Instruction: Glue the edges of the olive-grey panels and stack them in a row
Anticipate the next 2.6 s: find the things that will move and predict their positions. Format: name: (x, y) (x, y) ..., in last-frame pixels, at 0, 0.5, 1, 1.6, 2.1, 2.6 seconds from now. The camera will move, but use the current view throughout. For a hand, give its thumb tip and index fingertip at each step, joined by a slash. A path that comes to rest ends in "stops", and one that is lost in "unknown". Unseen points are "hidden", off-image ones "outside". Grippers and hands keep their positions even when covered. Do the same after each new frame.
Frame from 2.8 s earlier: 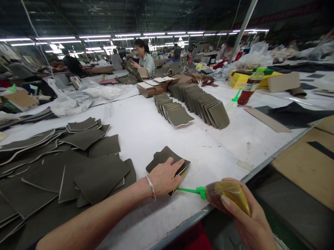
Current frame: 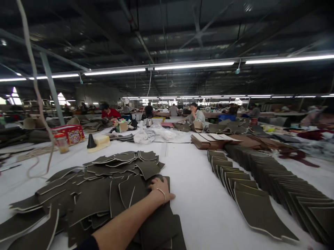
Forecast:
left hand: (174, 197)/(163, 177) (164, 172)/(170, 168) outside outside outside outside

